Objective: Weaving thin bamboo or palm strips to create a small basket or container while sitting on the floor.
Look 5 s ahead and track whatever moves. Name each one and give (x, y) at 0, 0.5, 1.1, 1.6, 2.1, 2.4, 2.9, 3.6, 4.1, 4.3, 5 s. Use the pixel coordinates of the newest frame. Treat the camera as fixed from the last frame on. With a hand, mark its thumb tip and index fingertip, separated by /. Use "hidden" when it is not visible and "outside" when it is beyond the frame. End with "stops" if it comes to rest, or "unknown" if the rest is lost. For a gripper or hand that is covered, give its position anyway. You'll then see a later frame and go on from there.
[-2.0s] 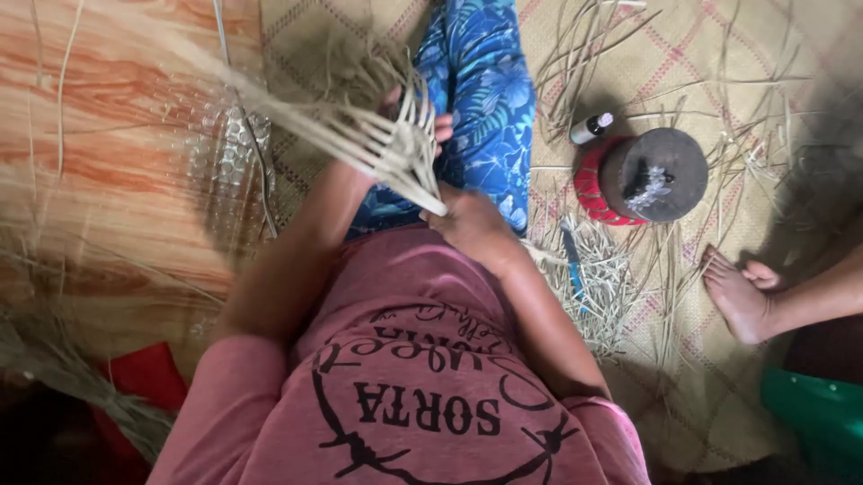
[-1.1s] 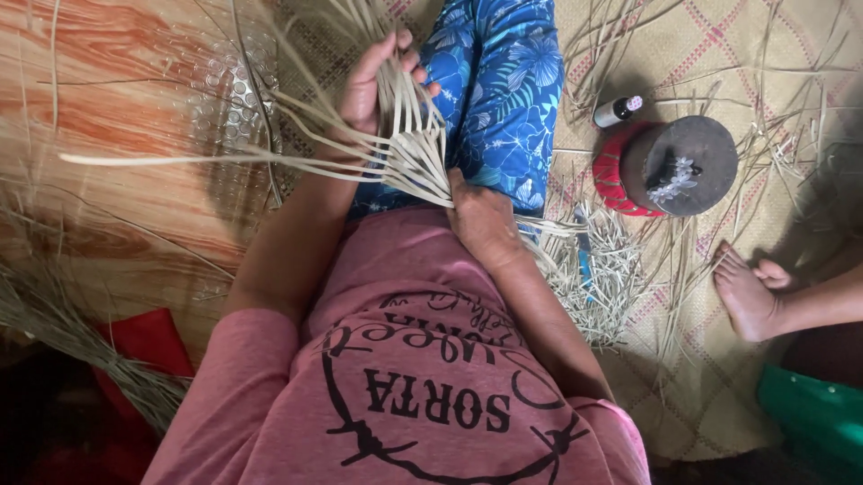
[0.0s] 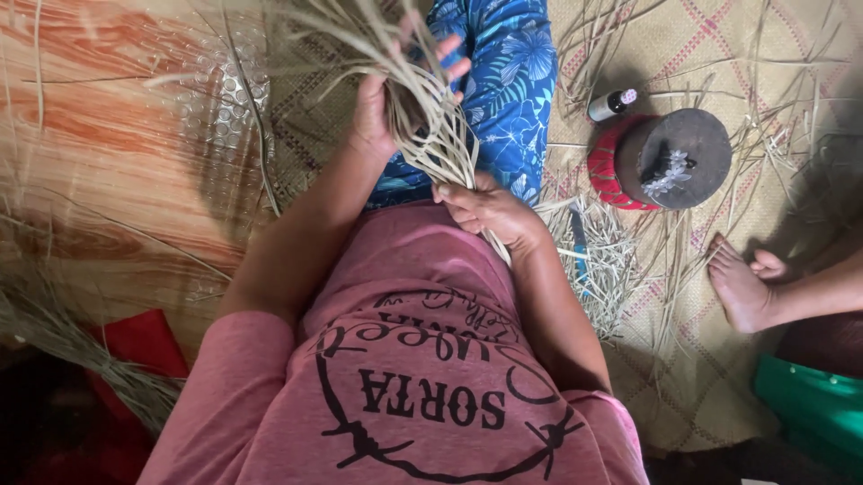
partly woven bundle of palm strips: (434, 137) (414, 145) (427, 144) (464, 119) (473, 117) (467, 114) (466, 119) stops
left hand: (383, 61)/(415, 11) (384, 60)/(379, 34) (233, 79)/(246, 89) (318, 84)/(324, 69) (474, 79)/(450, 101) (472, 82)/(456, 93) (474, 83)/(466, 86) (479, 88)/(463, 95) (473, 82)/(460, 95) (468, 80)/(442, 105) (469, 71)/(452, 79)
right hand: (445, 194)/(435, 197) (449, 202)/(453, 169) (456, 184)/(452, 186) (474, 167)/(464, 176) (492, 138)/(524, 106) (465, 135)/(477, 122) (478, 123)/(482, 110) (474, 125)/(472, 125) (471, 129)/(471, 138) (464, 136)/(470, 140) (455, 152)/(453, 139)

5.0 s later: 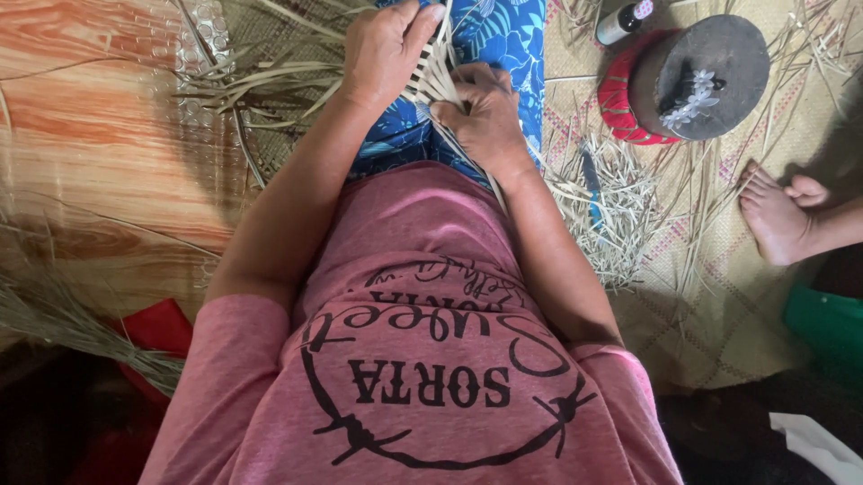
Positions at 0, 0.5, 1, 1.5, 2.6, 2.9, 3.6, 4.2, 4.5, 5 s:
partly woven bundle of palm strips: (434, 70) (437, 66) (441, 69) (448, 66) (449, 77) (427, 72) (419, 68) stops
left hand: (436, 11)/(419, 23) (427, 27)/(403, 51) (433, 21)/(406, 45) (414, 99)/(419, 38) unknown
right hand: (434, 112)/(430, 96) (442, 105)/(442, 101) (437, 116)/(436, 91) (442, 110)/(461, 72) (459, 129)/(460, 133) (440, 120)/(427, 124) (414, 112)/(458, 58) (433, 97)/(431, 103) (430, 95)/(425, 101) (427, 104)/(423, 111)

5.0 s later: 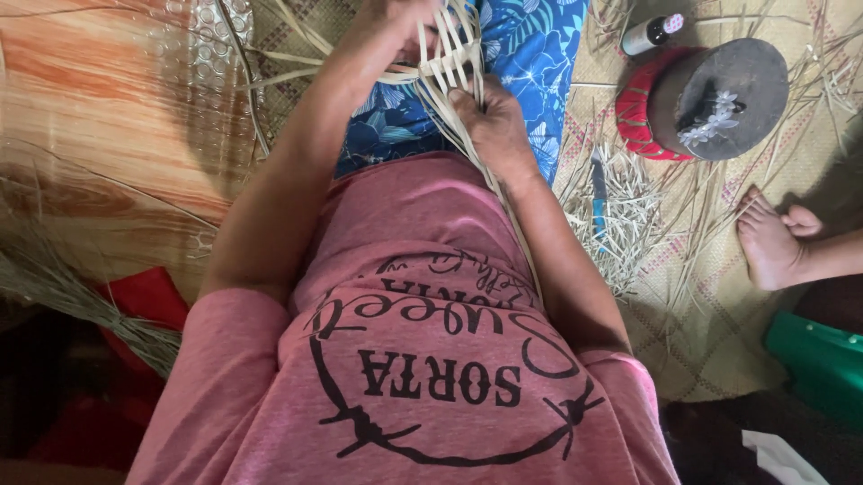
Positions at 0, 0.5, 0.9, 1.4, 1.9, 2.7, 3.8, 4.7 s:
partly woven bundle of palm strips: (448, 59) (450, 57) (450, 55) (447, 59) (446, 59) (444, 58) (459, 58) (506, 13)
left hand: (419, 2)/(427, 32) (442, 31)/(413, 40) (445, 38)/(443, 26) (439, 31)/(442, 30) (439, 30)/(442, 26) (438, 18)/(431, 31) (399, 91)/(400, 54) (151, 58)/(86, 58)
right hand: (455, 95)/(450, 102) (457, 91)/(457, 108) (456, 85)/(451, 93) (471, 83)/(456, 96) (468, 83)/(454, 89) (455, 92)/(453, 93) (478, 116)/(513, 48) (499, 85)/(499, 79)

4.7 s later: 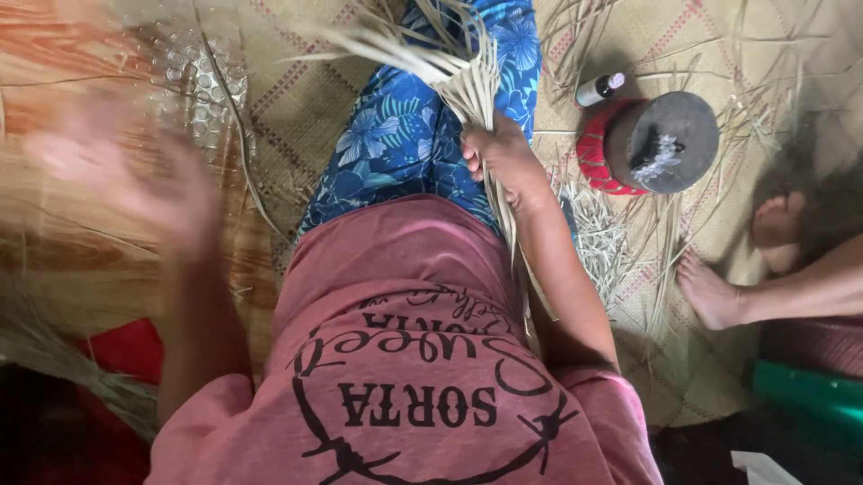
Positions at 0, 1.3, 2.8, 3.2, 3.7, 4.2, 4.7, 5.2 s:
partly woven bundle of palm strips: (465, 78) (423, 118) (441, 111) (433, 107) (451, 91) (430, 103) stops
left hand: (157, 123)/(102, 125) (254, 58)/(196, 61) (370, 92)/(367, 74) (461, 146)/(455, 154) (474, 167)/(468, 153) (485, 157)/(479, 147) (479, 136)/(479, 133) (475, 138)/(477, 136)
right hand: (464, 135)/(464, 130) (429, 164)/(404, 169) (477, 159)/(494, 114) (465, 159)/(480, 131) (464, 146)/(471, 133) (466, 158)/(470, 157) (447, 161)/(470, 142) (446, 161)/(467, 143)

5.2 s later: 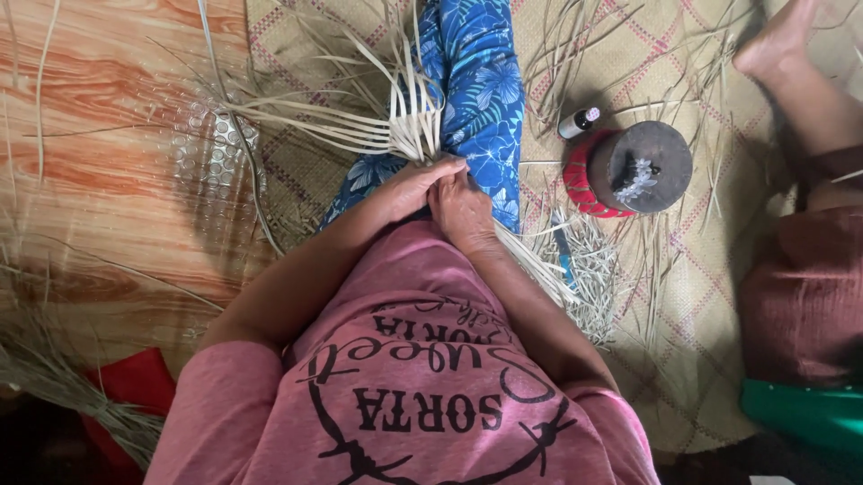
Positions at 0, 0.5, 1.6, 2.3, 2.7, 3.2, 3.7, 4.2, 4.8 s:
left hand: (459, 165)/(461, 164) (454, 155)/(449, 159) (450, 161)/(441, 154) (452, 159)/(446, 155) (452, 158)/(448, 156) (451, 160)/(441, 166) (458, 166)/(462, 161) (446, 162)/(441, 164) (446, 165)/(442, 169)
right hand: (433, 188)/(452, 170) (431, 200)/(448, 164) (438, 175)/(425, 141) (435, 180)/(414, 149) (434, 179)/(414, 152) (437, 182)/(457, 138) (430, 191)/(429, 213) (446, 164)/(433, 127) (448, 163)/(425, 131)

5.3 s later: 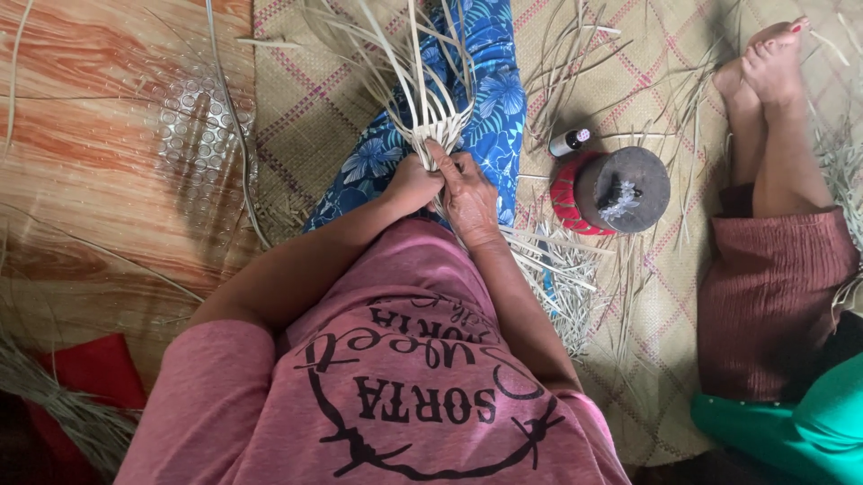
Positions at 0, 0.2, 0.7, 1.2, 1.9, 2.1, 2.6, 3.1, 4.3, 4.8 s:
partly woven bundle of palm strips: (434, 135) (435, 132) (482, 130) (464, 115) outside (816, 205) (693, 279) (774, 286) stops
left hand: (439, 180)/(443, 198) (439, 168)/(444, 182) (444, 169)/(447, 167) (442, 139)/(422, 144) (448, 163)/(465, 168) (450, 167)/(464, 173) (449, 168)/(461, 171) (450, 171)/(463, 174) (419, 144)/(428, 172) (414, 142)/(420, 170)
right hand: (447, 173)/(429, 143) (444, 174)/(427, 142) (438, 181)/(461, 135) (455, 197)/(459, 187) outside (726, 259)/(736, 259) (632, 314)/(638, 318) (630, 302)/(657, 300) (559, 304)/(567, 301) (470, 292)/(496, 276)

